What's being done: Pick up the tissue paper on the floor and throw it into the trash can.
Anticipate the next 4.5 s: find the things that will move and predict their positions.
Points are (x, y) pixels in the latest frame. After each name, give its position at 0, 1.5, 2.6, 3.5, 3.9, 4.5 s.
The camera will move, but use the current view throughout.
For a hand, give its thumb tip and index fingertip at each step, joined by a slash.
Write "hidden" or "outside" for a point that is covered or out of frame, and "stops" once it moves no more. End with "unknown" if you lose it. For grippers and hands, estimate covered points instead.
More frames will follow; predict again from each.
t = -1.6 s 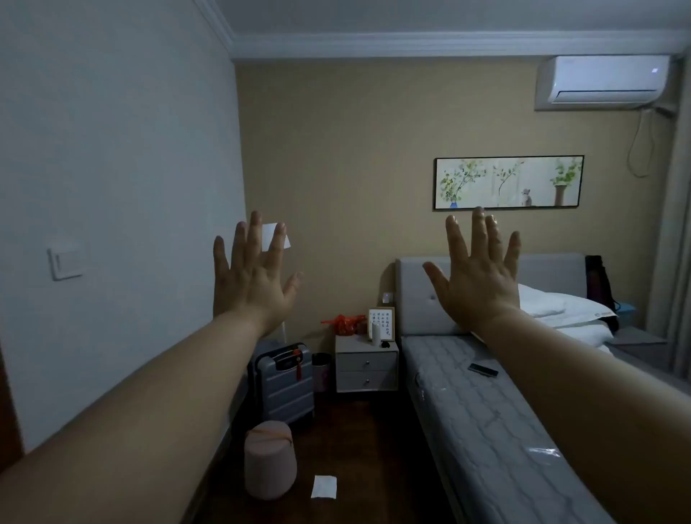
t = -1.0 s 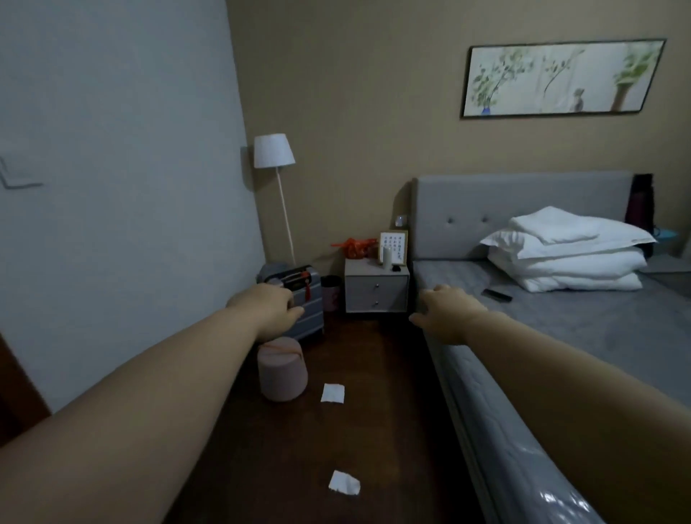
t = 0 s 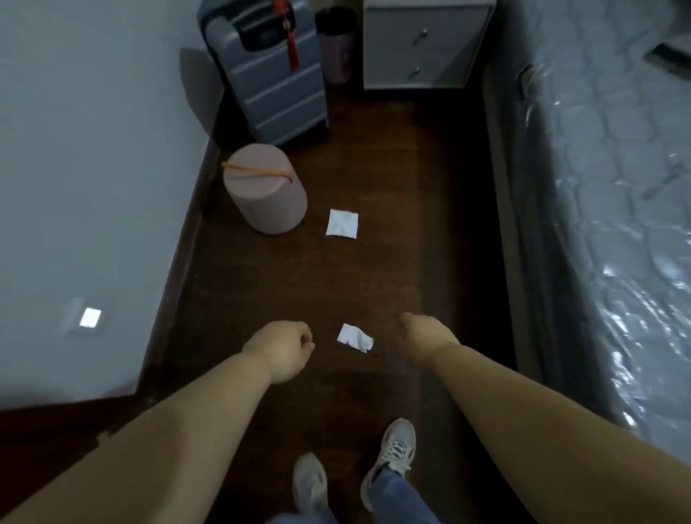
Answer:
crumpled white tissue: (355, 338) (366, 200) (373, 194) outside outside outside
square white tissue: (342, 224) (342, 224) (349, 202) outside outside outside
left hand: (314, 340)/(314, 337) (318, 231)/(321, 211) (345, 206)/(349, 201) outside outside outside
right hand: (401, 334)/(401, 328) (377, 216)/(375, 194) (379, 208)/(375, 196) outside outside outside

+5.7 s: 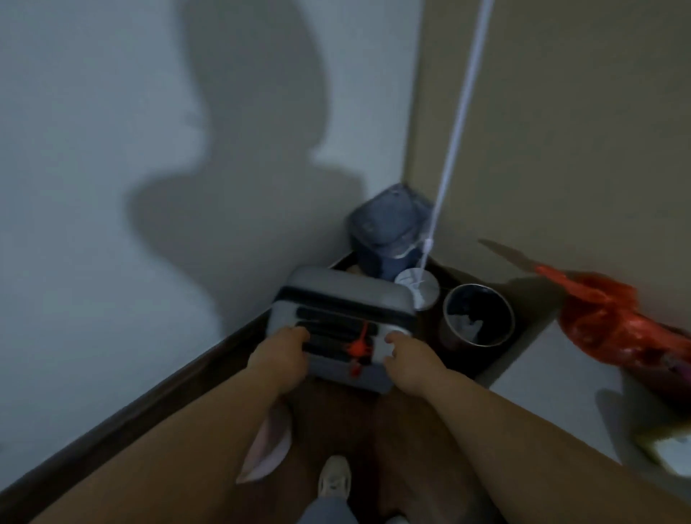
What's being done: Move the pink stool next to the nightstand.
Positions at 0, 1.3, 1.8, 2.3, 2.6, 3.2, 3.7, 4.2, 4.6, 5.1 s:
pink stool with orange handle: (268, 443) (221, 447) outside outside hidden hidden hidden hidden hidden hidden
left hand: (306, 349)/(309, 337) (188, 450)/(202, 438) outside unknown
right hand: (384, 354)/(384, 337) (194, 478)/(201, 474) outside unknown

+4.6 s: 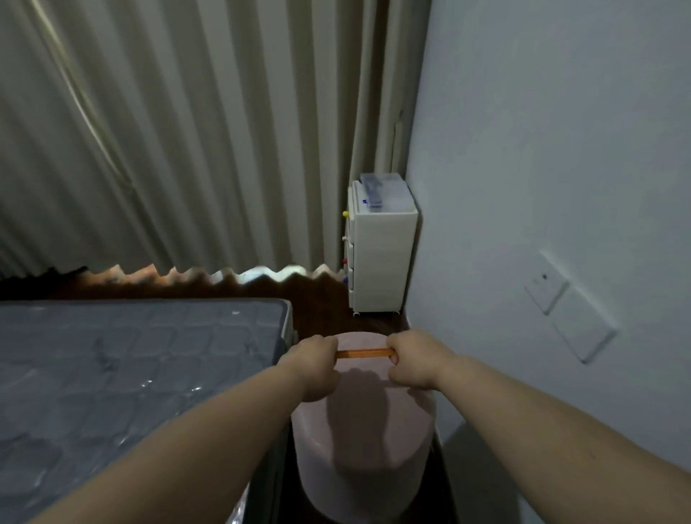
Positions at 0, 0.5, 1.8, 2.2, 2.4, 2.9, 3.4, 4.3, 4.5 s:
pink stool with orange handle: (363, 423) (317, 252) (150, 190) (67, 191) (29, 193) outside outside outside outside
left hand: (341, 366)/(339, 358) (302, 225)/(297, 221) (133, 183)/(131, 180) (44, 185)/(40, 185) (0, 186)/outside outside outside outside outside
right hand: (390, 366)/(394, 364) (329, 217)/(331, 211) (148, 175)/(147, 171) (60, 177)/(58, 173) (18, 178)/(17, 179) outside outside outside outside

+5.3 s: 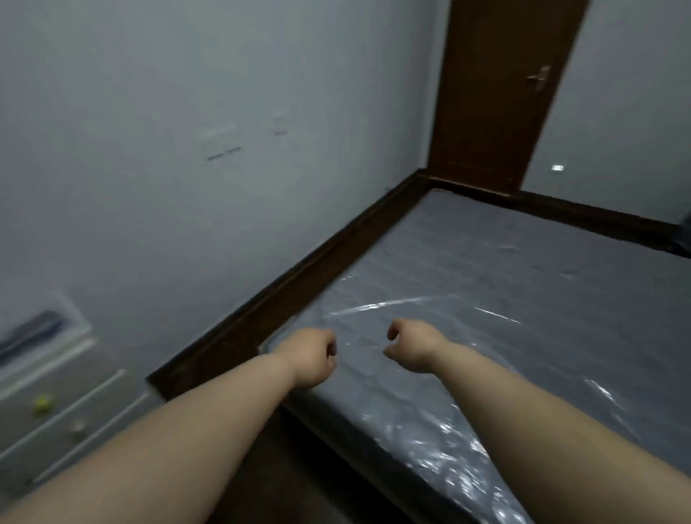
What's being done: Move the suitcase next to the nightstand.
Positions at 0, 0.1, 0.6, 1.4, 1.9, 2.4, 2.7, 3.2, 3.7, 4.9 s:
left hand: (339, 357)/(337, 351) (244, 337)/(243, 334) (164, 252)/(164, 254) (231, 167)/(232, 169) (319, 132)/(320, 134) (381, 111)/(381, 113) (421, 103)/(423, 105) (457, 100)/(458, 101) (523, 99)/(525, 101) outside
right hand: (386, 345)/(390, 335) (287, 324)/(291, 317) (197, 242)/(202, 238) (249, 168)/(253, 168) (330, 132)/(333, 133) (390, 115)/(392, 114) (431, 110)/(434, 111) (468, 105)/(471, 106) (532, 107)/(536, 109) outside

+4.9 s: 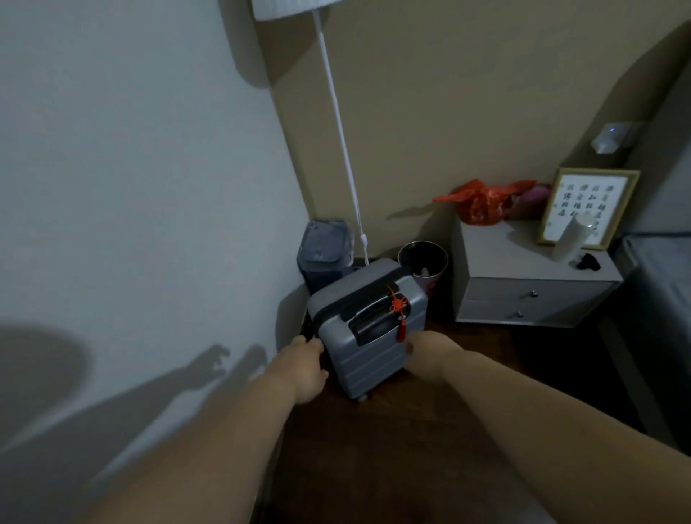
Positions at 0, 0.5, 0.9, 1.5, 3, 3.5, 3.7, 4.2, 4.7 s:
gray suitcase with red tassel: (367, 324) (369, 323) (370, 347) (397, 378) outside outside outside outside hidden
left hand: (329, 367)/(324, 344) (346, 299)/(350, 284) (357, 298)/(370, 281) (395, 338)/(417, 322) outside outside unknown
right hand: (406, 361)/(403, 353) (377, 306)/(385, 291) (369, 312)/(376, 283) (402, 344)/(422, 329) outside outside unknown

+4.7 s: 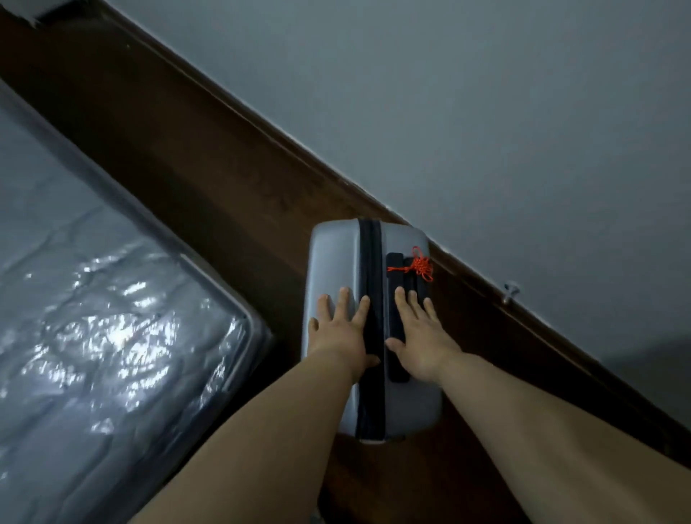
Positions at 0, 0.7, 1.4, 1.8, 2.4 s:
gray suitcase with red tassel: (370, 327) (274, 121) outside outside outside
left hand: (378, 354)/(364, 291) (285, 137)/(253, 105) (131, 1)/outside outside outside
right hand: (387, 337)/(403, 285) (284, 117)/(277, 83) outside outside outside

